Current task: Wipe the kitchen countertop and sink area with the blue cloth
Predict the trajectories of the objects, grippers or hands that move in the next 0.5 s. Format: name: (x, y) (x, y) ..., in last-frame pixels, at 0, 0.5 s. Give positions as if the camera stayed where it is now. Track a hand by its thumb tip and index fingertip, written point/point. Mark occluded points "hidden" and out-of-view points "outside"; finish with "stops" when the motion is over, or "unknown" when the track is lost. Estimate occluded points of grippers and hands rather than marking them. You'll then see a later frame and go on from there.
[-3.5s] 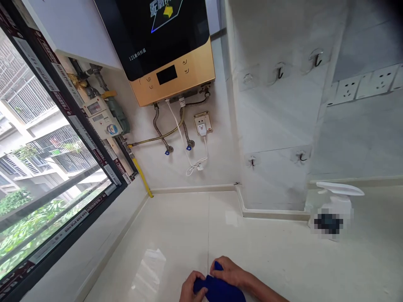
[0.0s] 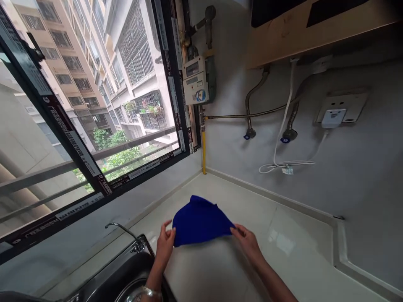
blue cloth: (200, 222) (208, 267)
left hand: (175, 228)/(174, 225) outside/(190, 278)
right hand: (231, 229)/(228, 231) (246, 273)/(241, 264)

